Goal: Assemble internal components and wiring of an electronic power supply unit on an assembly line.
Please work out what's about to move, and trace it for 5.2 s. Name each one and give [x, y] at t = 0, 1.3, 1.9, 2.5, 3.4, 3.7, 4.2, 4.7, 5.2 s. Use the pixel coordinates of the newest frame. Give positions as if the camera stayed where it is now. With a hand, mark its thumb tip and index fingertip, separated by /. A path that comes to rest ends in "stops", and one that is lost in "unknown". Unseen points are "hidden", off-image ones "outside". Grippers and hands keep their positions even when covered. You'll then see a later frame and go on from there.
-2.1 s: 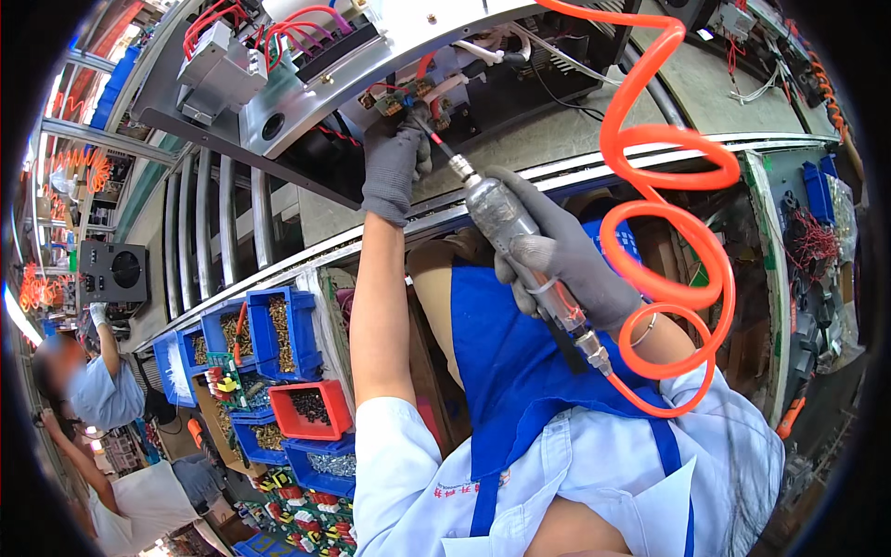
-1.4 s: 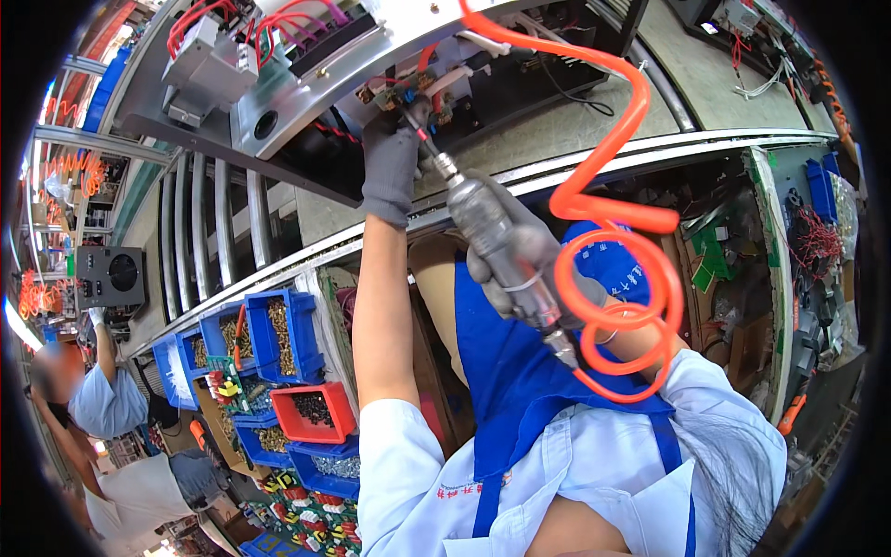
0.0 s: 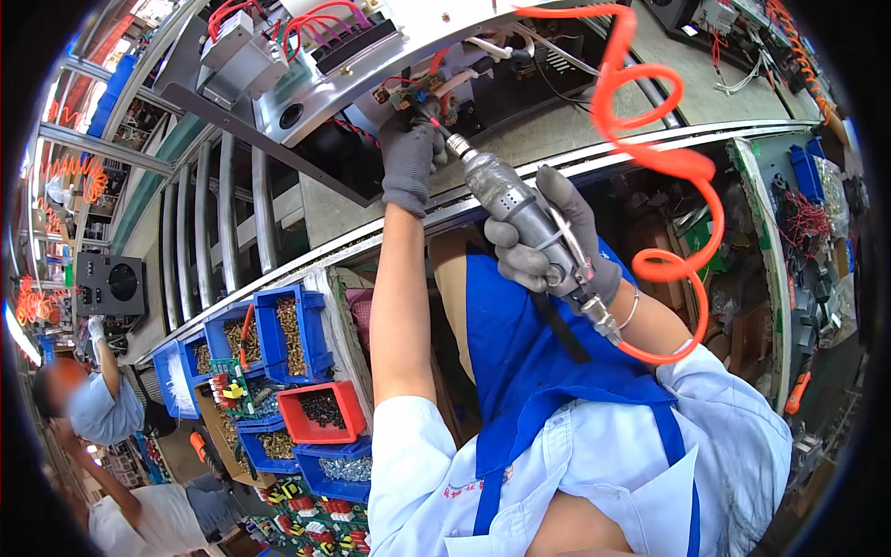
pneumatic screwdriver: [529, 223] [736, 158] [717, 149] stops
power supply chassis: [397, 63] [426, 54] [395, 66] stops
bundle of thin white and black wires: [564, 58] [564, 58] [564, 58] [564, 58] [564, 58] [536, 86] [580, 97] [546, 59] [526, 60]
left hand: [431, 99]/[434, 119] [401, 118]/[382, 127] [421, 106]/[379, 94] [427, 67]/[404, 69] [465, 57]/[456, 67] [539, 132]/[509, 112] [576, 123]/[597, 143] [530, 96]/[527, 85] [405, 235]/[377, 234]
right hand: [547, 172]/[483, 189] [737, 144]/[732, 146] [648, 145]/[627, 150] [488, 58]/[485, 46] [555, 77]/[575, 30] [532, 122]/[540, 117] [588, 32]/[566, 49] [570, 85]/[568, 79] [550, 87]/[549, 78]

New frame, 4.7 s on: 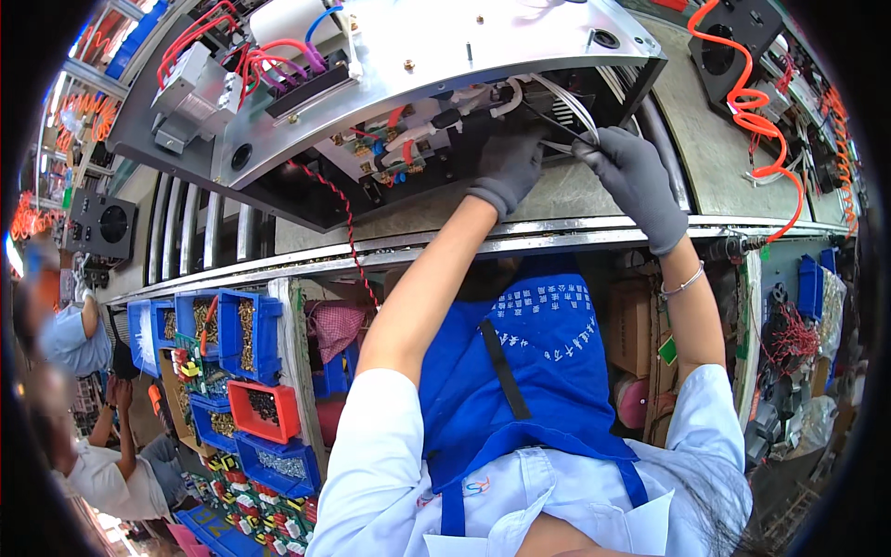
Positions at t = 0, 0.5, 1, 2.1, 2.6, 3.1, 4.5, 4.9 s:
power supply chassis: [397, 91] [397, 91] [397, 91] [286, 137] [167, 194] [168, 180] stops
power supply chassis: [759, 63] [759, 63] [759, 63] [759, 63] [759, 63] [759, 63] [747, 27] [584, 11]
bundle of thin white and black wires: [568, 114] [549, 107] [545, 117] [545, 117] [545, 117] hidden hidden hidden
twisted red and black wire: [348, 220] [348, 208] [329, 200] hidden hidden hidden hidden hidden
left hand: [542, 147]/[543, 134] [375, 261]/[349, 253] [312, 206]/[301, 195] [420, 264]/[365, 250] [392, 317]/[342, 302] [408, 303]/[358, 282] [523, 112]/[488, 70] [474, 32]/[458, 33]
right hand: [583, 155]/[585, 146] [565, 144]/[568, 133] [629, 177]/[640, 143] [456, 66]/[471, 20] [240, 148]/[222, 100] [437, 76]/[444, 44] outside [785, 79]/[798, 90]

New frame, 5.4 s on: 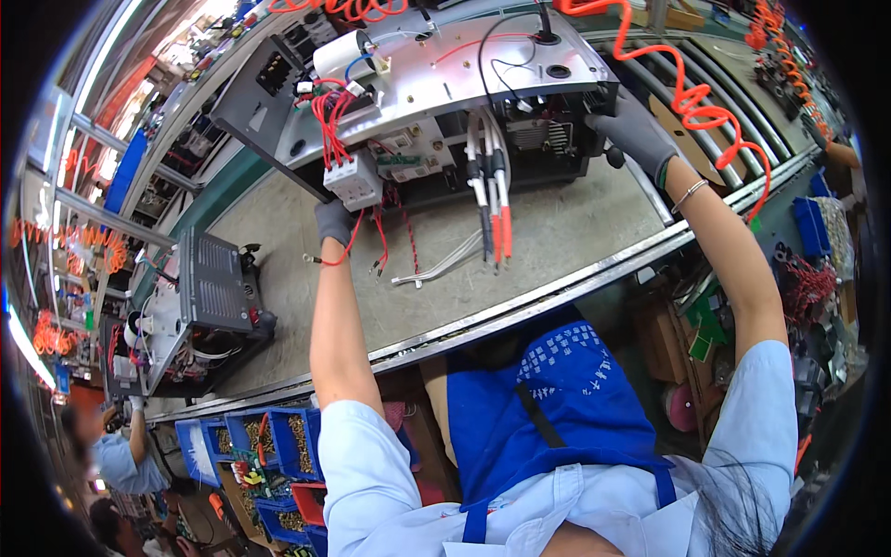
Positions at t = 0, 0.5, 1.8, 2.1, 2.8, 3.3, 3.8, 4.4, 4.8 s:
power supply chassis: [425, 111] [404, 173] [428, 175] stops
white circuit breaker with red wires: [354, 181] [354, 181] [419, 247] [430, 250] [428, 250] [338, 196] [236, 116] [258, 111] [258, 111]
gray metal bracket: hidden hidden [834, 366] [548, 347] [436, 272] [342, 199] [230, 114] [247, 115] [247, 115]
small green circuit board: [400, 160] [400, 160] [400, 160] [400, 160] [400, 160] [400, 160] [400, 160] [400, 160] [430, 238]
thick white cables with red and black ends: [490, 188] [490, 188] [490, 188] [490, 188] [490, 188] [490, 188] [490, 188] [490, 188] [563, 196]
left hand: [355, 187]/[355, 184] [384, 291]/[367, 280] [451, 295]/[421, 232] [477, 306]/[416, 244] [429, 313]/[410, 241] [273, 239]/[350, 184] [202, 124]/[250, 87] [487, 227]/[477, 232] [401, 240]/[431, 234]
right hand: [600, 114]/[599, 103] [610, 121]/[604, 111] [838, 339]/[844, 325] [602, 301]/[567, 264] [466, 228]/[455, 210] [491, 186]/[431, 177] [672, 174]/[638, 153] [620, 211]/[608, 195] [601, 194]/[582, 193]

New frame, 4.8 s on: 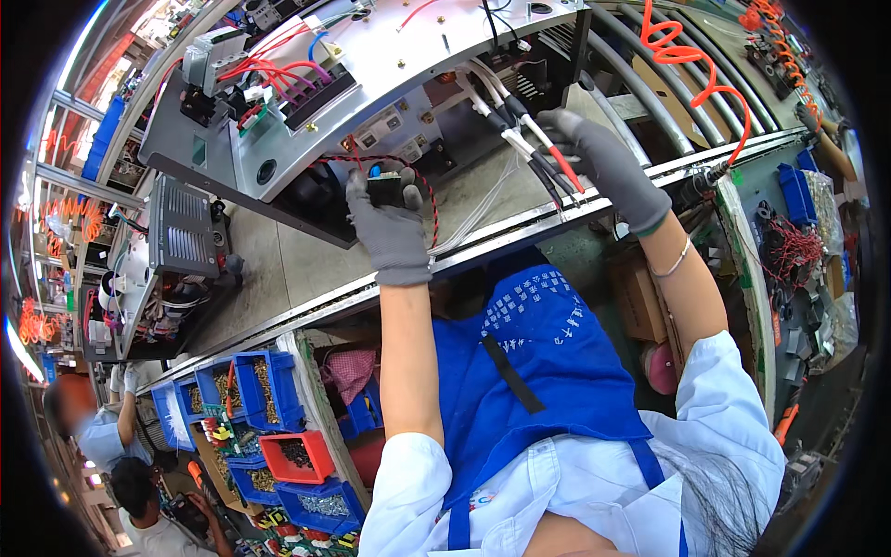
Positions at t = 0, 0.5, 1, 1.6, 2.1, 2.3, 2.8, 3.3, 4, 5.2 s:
thick white cables with red and black ends: [521, 132] [515, 136] [515, 137] [511, 129] [470, 128] [466, 144] [454, 164] [465, 135] [464, 144] [488, 141]
left hand: [348, 173]/[380, 167] [530, 143]/[532, 147] [512, 153]/[506, 146] [478, 119]/[502, 121] [441, 202]/[452, 208] [427, 218]/[407, 214] [405, 180]/[402, 179] [526, 223]/[529, 229] [568, 180]/[553, 170] [596, 173]/[603, 170]
right hand: [556, 116]/[538, 121] [533, 129]/[521, 131] [522, 161]/[503, 158] [527, 140]/[498, 145] [541, 125]/[541, 113] [521, 110]/[506, 72] [410, 138]/[409, 123] [515, 165]/[489, 155] [514, 137]/[488, 114] [557, 141]/[521, 139]

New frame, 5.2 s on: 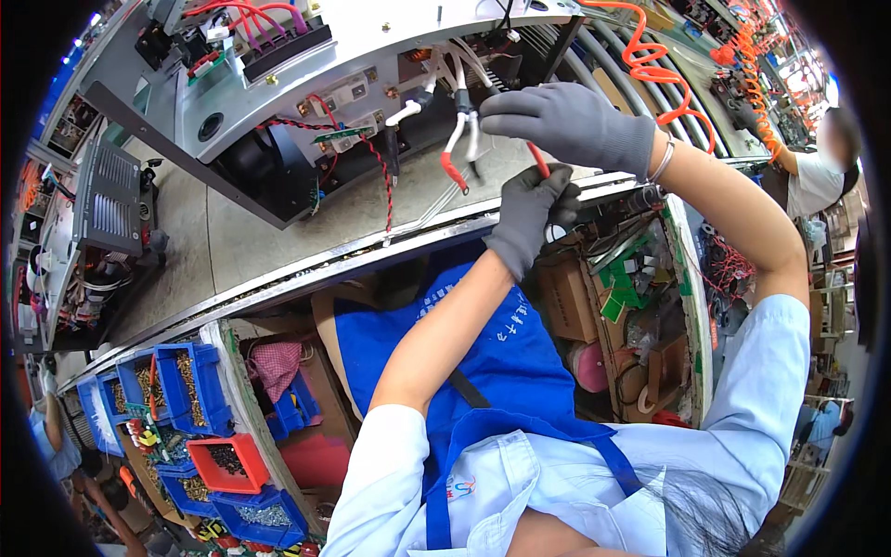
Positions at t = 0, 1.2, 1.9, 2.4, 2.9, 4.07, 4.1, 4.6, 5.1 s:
thick white cables with red and black ends: [466, 123] [451, 134] stops
handful of brass screws: hidden hidden hidden [185, 489] [180, 502] [395, 204] stops
left hand: [559, 172]/[565, 171] [301, 347]/[258, 326] [207, 477]/[191, 471] [186, 483]/[182, 480] [181, 511]/[175, 503] [375, 198]/[375, 186] [371, 198]/[371, 186] [396, 243]/[390, 227] [379, 189]/[367, 189]
right hand: [531, 135]/[496, 127] [553, 207]/[561, 182] [492, 222]/[479, 191] [520, 217]/[507, 190] [494, 226]/[481, 199] [433, 219]/[426, 200] [432, 219]/[425, 199] [406, 267]/[397, 245] [450, 273]/[441, 253]

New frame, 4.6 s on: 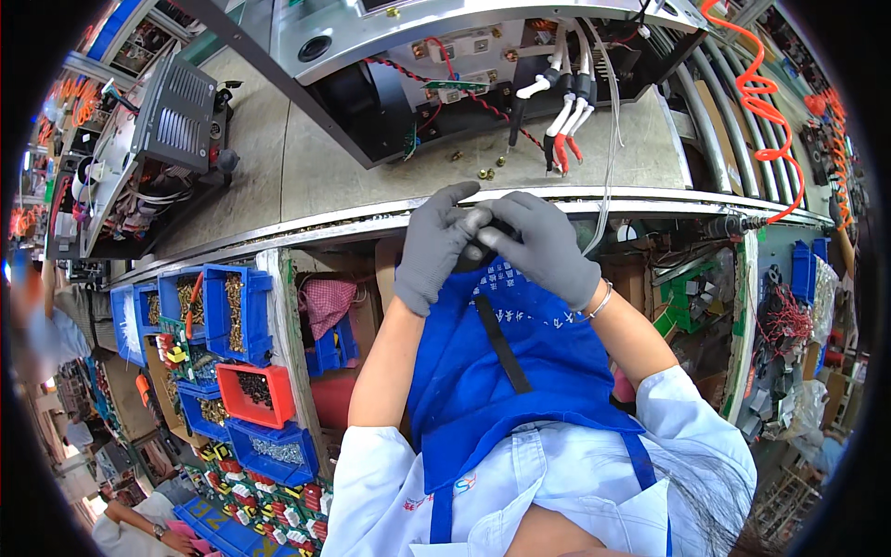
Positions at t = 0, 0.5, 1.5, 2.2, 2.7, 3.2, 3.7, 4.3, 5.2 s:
small green circuit board: [455, 86] [455, 86] [455, 86] [469, 83] [465, 85] [478, 83] [447, 69] [453, 66] [462, 79]
left hand: [482, 208]/[477, 191] [470, 150]/[457, 147] [275, 294]/[241, 259] [441, 93]/[457, 96] [488, 90]/[472, 67] [450, 73]/[469, 69] [452, 81]/[453, 65] [466, 77]/[454, 59] [425, 78]/[427, 61]
right hand: [488, 236]/[483, 211] [531, 251]/[527, 229] [540, 251]/[538, 230] [487, 48]/[481, 31] [481, 66]/[468, 52] [482, 65]/[464, 53] [468, 85]/[456, 61] [471, 74]/[462, 55] [531, 131]/[520, 100]

